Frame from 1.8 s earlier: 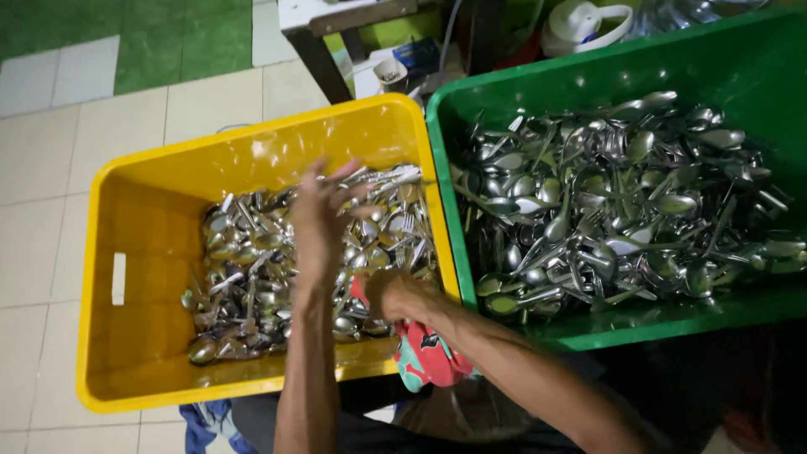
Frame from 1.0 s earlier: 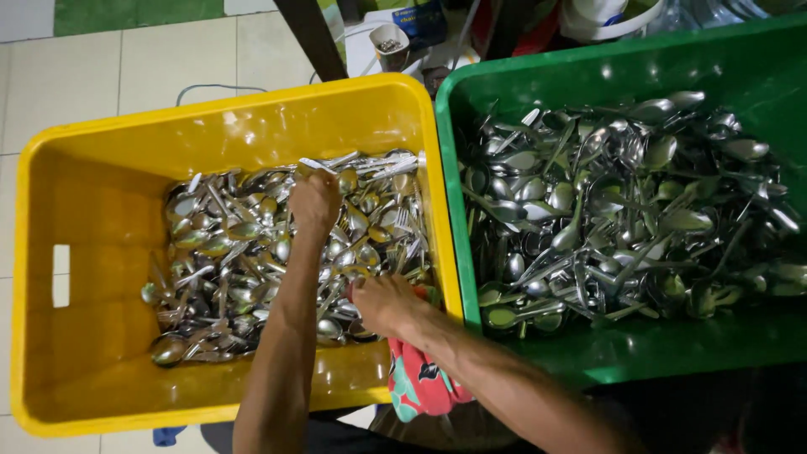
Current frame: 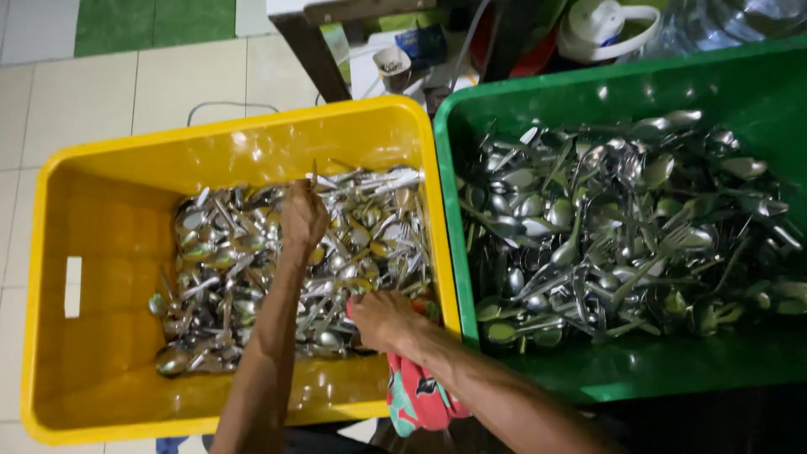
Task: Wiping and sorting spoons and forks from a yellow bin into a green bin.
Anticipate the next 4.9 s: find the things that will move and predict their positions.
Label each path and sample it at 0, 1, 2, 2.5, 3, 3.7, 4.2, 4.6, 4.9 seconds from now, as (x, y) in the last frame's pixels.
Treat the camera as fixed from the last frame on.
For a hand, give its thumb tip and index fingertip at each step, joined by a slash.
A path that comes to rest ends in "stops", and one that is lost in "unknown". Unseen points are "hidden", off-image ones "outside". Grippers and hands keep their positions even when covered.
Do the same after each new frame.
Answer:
red floral cloth: (420, 391) (422, 387) (408, 316) (410, 321) (413, 323) (422, 338) (428, 338) (429, 344) (431, 331)
steel spoon: (313, 179) (308, 228) (299, 223) (287, 227) (293, 226) (301, 237) (348, 279) (354, 281) (347, 267)
left hand: (313, 196)/(309, 181) (307, 232)/(291, 234) (314, 243)/(333, 253) (326, 264)/(316, 266) (330, 262)/(325, 268) (314, 268)/(333, 281) (348, 300)/(366, 315) (353, 299)/(367, 317) (330, 296)/(356, 308)
right hand: (372, 326)/(368, 315) (375, 322)/(367, 308) (386, 231)/(397, 239) (375, 252)/(373, 226) (367, 255)/(373, 243) (342, 266)/(367, 234) (367, 246)/(361, 233) (376, 241)/(365, 224) (392, 221)/(394, 199)

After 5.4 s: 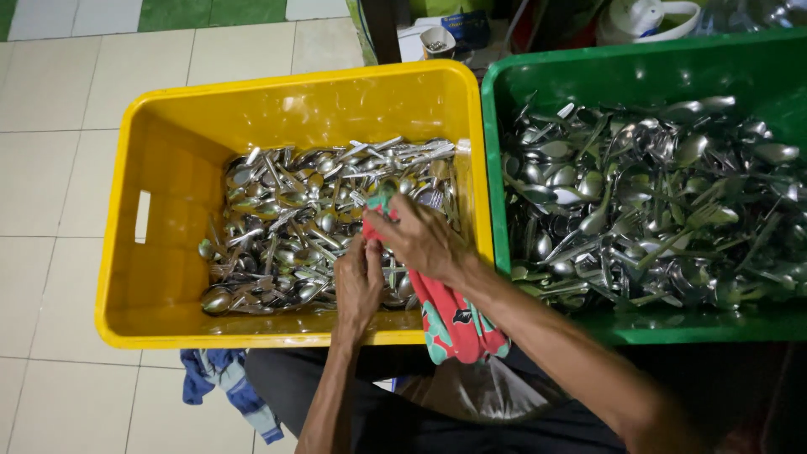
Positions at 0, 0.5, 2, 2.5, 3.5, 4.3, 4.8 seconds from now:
red floral cloth: (450, 303) (454, 284) (446, 298) (443, 299) (443, 284) (461, 285) (439, 299)
steel spoon: (375, 227) (383, 207) (393, 224) (397, 194) (398, 169) (430, 146) (365, 189)
left hand: (368, 241)/(384, 250) (371, 239)/(384, 244) (391, 262)/(395, 227) (393, 239)/(391, 223) (407, 238)/(409, 246) (480, 321)/(457, 283) (374, 191)/(390, 211)
right hand: (376, 224)/(368, 214) (425, 191)/(413, 162) (408, 211)/(391, 190) (408, 219)/(386, 208) (402, 176)/(398, 205) (433, 170)/(427, 174) (388, 214)/(386, 207)

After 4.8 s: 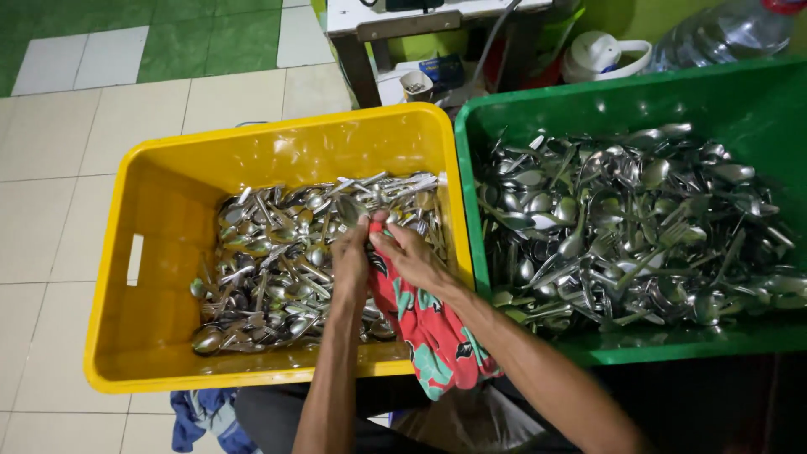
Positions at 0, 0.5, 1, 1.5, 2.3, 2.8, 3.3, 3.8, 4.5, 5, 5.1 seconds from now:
red floral cloth: (431, 322) (426, 323) (424, 315) (424, 298) (443, 313) (442, 318) (444, 322) (443, 306) (438, 327) (440, 301) (438, 304)
steel spoon: (354, 217) (336, 214) (310, 218) (344, 213) (358, 231) (374, 245) (372, 247) (375, 231) (369, 229) (372, 233) (366, 226)
left hand: (362, 219)/(378, 237) (349, 208)/(375, 215) (323, 231)/(342, 228) (371, 232)/(371, 243) (358, 258)/(375, 257) (372, 264)/(391, 277) (365, 268)/(383, 280) (362, 263)/(385, 274) (366, 261)/(374, 270) (385, 267)/(388, 265) (362, 261)/(376, 266)
right hand: (378, 240)/(376, 233) (371, 250)/(374, 257) (370, 261)/(382, 239) (408, 222)/(416, 198) (406, 223)/(405, 198) (389, 222)/(384, 210) (382, 243)/(381, 235) (405, 208)/(402, 182) (370, 252)/(357, 238) (405, 202)/(403, 190) (411, 204)/(408, 190)

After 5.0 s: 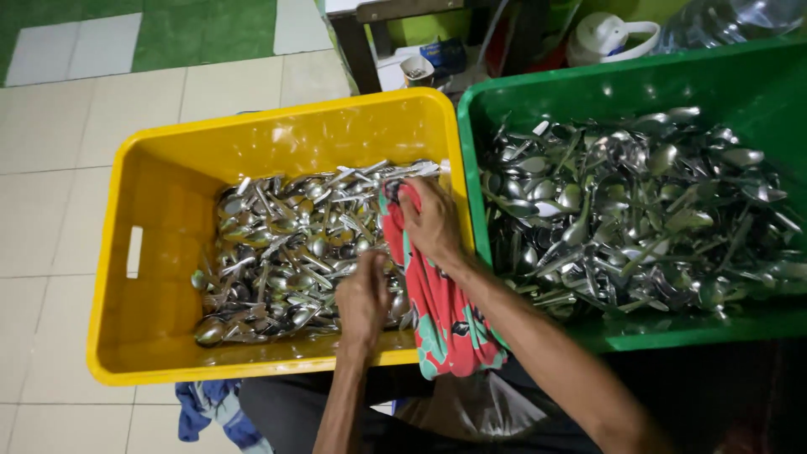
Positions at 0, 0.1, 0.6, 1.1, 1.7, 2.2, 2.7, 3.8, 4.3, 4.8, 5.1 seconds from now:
red floral cloth: (439, 296) (437, 300) (431, 313) (425, 303) (435, 313) (438, 338) (443, 326) (435, 294) (428, 314) (432, 294) (418, 315)
steel spoon: (371, 227) (364, 221) (332, 204) (358, 198) (387, 201) (358, 268) (350, 250) (355, 233) (355, 257) (285, 266) (358, 268)
left hand: (383, 262)/(387, 260) (360, 256)/(374, 261) (339, 234)/(351, 240) (363, 230)/(370, 222) (402, 253)/(403, 248) (364, 276)/(349, 306) (339, 269)/(359, 285) (346, 270)/(367, 279) (361, 271)/(366, 273) (295, 279)/(291, 269) (333, 228)/(337, 235)
right hand: (404, 196)/(401, 184) (410, 198)/(407, 184) (376, 250)/(374, 252) (409, 204)/(400, 206) (388, 217)/(388, 224) (356, 302)/(377, 297) (372, 235)/(365, 216) (407, 197)/(416, 172) (359, 234)/(354, 222) (398, 218)/(405, 208) (376, 241)/(367, 241)

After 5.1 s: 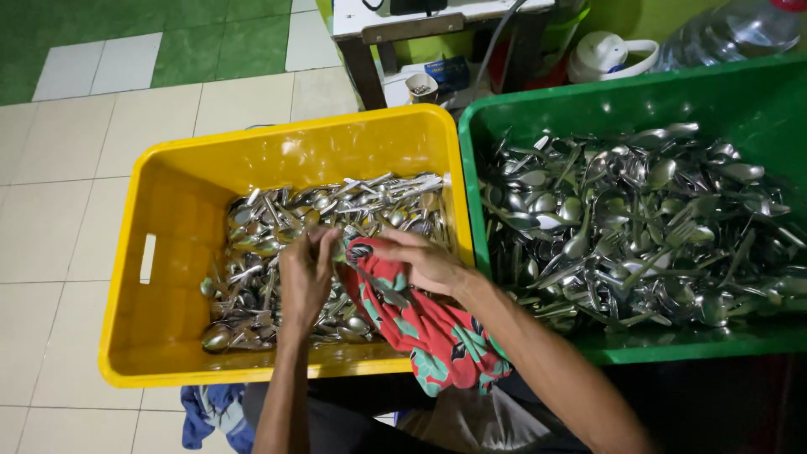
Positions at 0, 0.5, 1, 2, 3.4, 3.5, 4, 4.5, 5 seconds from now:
red floral cloth: (419, 318) (428, 323) (437, 322) (450, 299) (416, 290) (420, 284) (465, 342) (479, 397) (470, 341)
steel spoon: (359, 271) (352, 230) (358, 210) (388, 215) hidden hidden hidden hidden hidden
left hand: (335, 231)/(339, 238) (347, 200)/(352, 220) (368, 219)/(393, 229) (383, 230)/(398, 240) (366, 253)/(379, 251) (378, 272)/(389, 263) (399, 432)/(420, 422) (340, 409)/(397, 368) (440, 401)/(446, 318)
right hand: (377, 244)/(369, 244) (362, 248)/(369, 244) (381, 243)/(385, 258) (406, 200)/(401, 189) (416, 191)/(403, 196) (419, 183)/(409, 188) (546, 244)/(520, 204) outside/(673, 362) (489, 380)/(471, 364)

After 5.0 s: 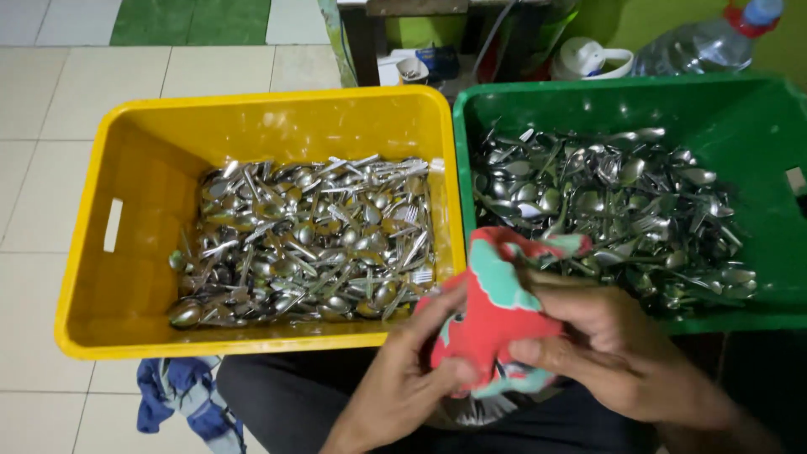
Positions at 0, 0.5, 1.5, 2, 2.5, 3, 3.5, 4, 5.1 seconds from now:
red floral cloth: (498, 315) (528, 345) (599, 342) (452, 261) (442, 263) (449, 272) (452, 277) (459, 298) (458, 298)
steel spoon: hidden hidden hidden hidden hidden (338, 208) (367, 189) (365, 209) (367, 202)
left hand: (467, 372)/(473, 294) (482, 355)/(475, 292) (526, 393)/(535, 367) (377, 244)/(370, 251) (341, 217)/(325, 219) (343, 213)/(335, 210) (356, 222)/(365, 234) (356, 228)/(368, 245) (353, 228)/(366, 239)
right hand: (520, 351)/(500, 337) (550, 366)/(521, 304) (575, 268)/(554, 298) (427, 184)/(433, 154) (415, 177)/(412, 162) (412, 182)/(415, 168) (406, 176)/(407, 163) (390, 189)/(383, 186) (380, 188)/(368, 179)

